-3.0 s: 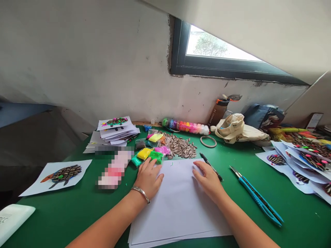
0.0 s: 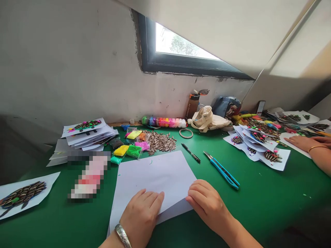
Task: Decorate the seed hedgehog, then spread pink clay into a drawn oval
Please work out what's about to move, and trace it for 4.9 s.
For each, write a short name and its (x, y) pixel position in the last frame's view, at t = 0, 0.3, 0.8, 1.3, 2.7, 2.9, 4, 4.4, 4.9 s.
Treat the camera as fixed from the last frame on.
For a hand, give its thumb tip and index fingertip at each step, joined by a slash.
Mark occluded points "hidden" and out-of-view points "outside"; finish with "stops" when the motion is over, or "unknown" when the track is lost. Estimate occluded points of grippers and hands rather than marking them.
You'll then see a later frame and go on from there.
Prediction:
white paper sheet: (153, 185) (166, 151) (138, 158) (152, 162) (153, 172) (154, 174) (156, 177) (155, 182) (150, 166)
left hand: (155, 204)/(165, 196) (139, 171)/(140, 167) (131, 157)/(130, 155) (134, 162)/(133, 163) (135, 163)/(135, 166) (135, 164)/(136, 166) unknown
right hand: (190, 198)/(187, 201) (207, 153)/(204, 140) (167, 149)/(159, 147) (175, 154)/(174, 157) (173, 157)/(168, 159) (173, 160)/(167, 159) (175, 157)/(176, 156) (177, 161)/(177, 158) (186, 142)/(170, 147)

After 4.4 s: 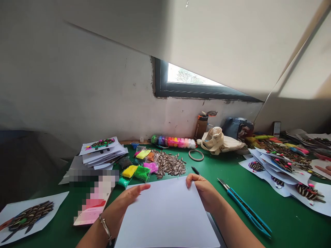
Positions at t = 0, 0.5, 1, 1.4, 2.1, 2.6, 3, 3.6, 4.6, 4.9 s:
white paper sheet: (167, 214) (161, 193) (160, 195) (162, 197) (162, 203) (164, 206) (160, 229) (161, 222) (162, 206) (163, 209)
left hand: (141, 186)/(151, 187) (142, 185)/(139, 178) (142, 182)/(144, 182) (147, 186)/(150, 186) unknown
right hand: (190, 188)/(191, 185) (200, 167)/(182, 170) (177, 188)/(173, 193) (179, 180)/(171, 181) (179, 181)/(171, 184) (182, 180)/(176, 188) (172, 208)/(182, 213) (185, 210)/(183, 211) (189, 177)/(186, 181) (189, 177)/(193, 185)

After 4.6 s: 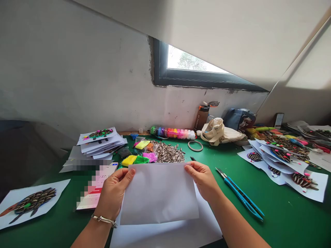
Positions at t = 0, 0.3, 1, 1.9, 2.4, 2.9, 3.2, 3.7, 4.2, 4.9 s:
white paper sheet: (160, 194) (161, 196) (163, 197) (166, 216) (168, 221) (163, 210) (157, 201) (157, 199) (160, 204) (163, 203)
left hand: (137, 170)/(135, 172) (138, 170)/(136, 174) (143, 174)/(143, 172) (153, 191)/(155, 186) (159, 195)/(155, 204) (153, 183)/(150, 194) (145, 175)/(145, 185) (145, 176)/(145, 183) (151, 179)/(153, 188) (152, 180)/(148, 195)
right hand: (186, 167)/(184, 170) (187, 167)/(191, 174) (185, 168)/(186, 172) (179, 177)/(182, 184) (176, 179)/(188, 185) (189, 168)/(175, 174) (187, 168)/(175, 168) (175, 176)/(168, 173) (176, 176)/(172, 173) (178, 171)/(173, 169)

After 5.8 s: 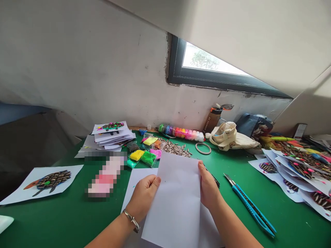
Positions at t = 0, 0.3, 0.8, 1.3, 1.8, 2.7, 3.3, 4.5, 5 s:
white paper sheet: (175, 200) (173, 196) (167, 187) (162, 181) (158, 174) (166, 185) (174, 199) (167, 197) (169, 191)
left hand: (162, 176)/(154, 189) (158, 174)/(150, 187) (152, 169)/(145, 182) (147, 166)/(143, 178) (142, 163)/(138, 176) (151, 169)/(146, 181) (159, 175)/(151, 188) (156, 170)/(153, 181) (160, 174)/(156, 184)
right hand: (197, 162)/(186, 165) (192, 166)/(189, 174) (185, 170)/(191, 183) (181, 182)/(187, 194) (178, 189)/(187, 199) (181, 181)/(175, 185) (193, 166)/(194, 175) (179, 181)/(173, 180) (187, 171)/(188, 180)

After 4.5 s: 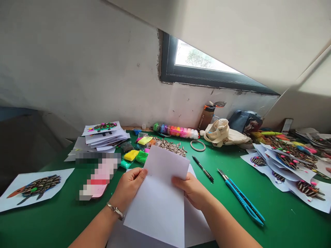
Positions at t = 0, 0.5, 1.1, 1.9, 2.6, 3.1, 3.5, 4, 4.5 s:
white paper sheet: (160, 196) (163, 190) (165, 198) (156, 181) (153, 178) (166, 196) (170, 203) (167, 202) (165, 199)
left hand: (150, 170)/(147, 181) (153, 173)/(150, 184) (156, 177)/(153, 187) (146, 168)/(142, 178) (142, 167)/(140, 177) (155, 176)/(150, 187) (160, 181)/(153, 193) (158, 180)/(152, 192) (156, 178)/(151, 189)
right hand: (173, 180)/(168, 179) (180, 169)/(182, 178) (188, 162)/(190, 172) (169, 187)/(168, 196) (171, 197)/(171, 203) (181, 169)/(183, 176) (188, 164)/(190, 170) (187, 164)/(186, 172) (181, 169)/(177, 174)

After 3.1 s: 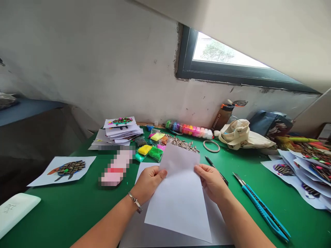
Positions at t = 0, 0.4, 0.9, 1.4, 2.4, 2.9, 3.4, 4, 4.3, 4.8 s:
white paper sheet: (179, 191) (183, 198) (180, 197) (178, 194) (179, 163) (182, 164) (184, 183) (179, 190) stops
left hand: (168, 170)/(163, 180) (173, 176)/(166, 186) (172, 175)/(165, 185) (170, 172)/(164, 182) (156, 159)/(152, 169) (179, 193)/(185, 185) (171, 209)/(182, 196) (172, 212)/(179, 187) (166, 210)/(171, 186) (186, 226)/(188, 197)
right hand: (195, 167)/(196, 174) (202, 163)/(203, 169) (200, 163)/(200, 171) (195, 167)/(190, 171) (189, 175)/(192, 188) (184, 180)/(179, 191) (176, 215)/(169, 207) (190, 199)/(194, 178) stops

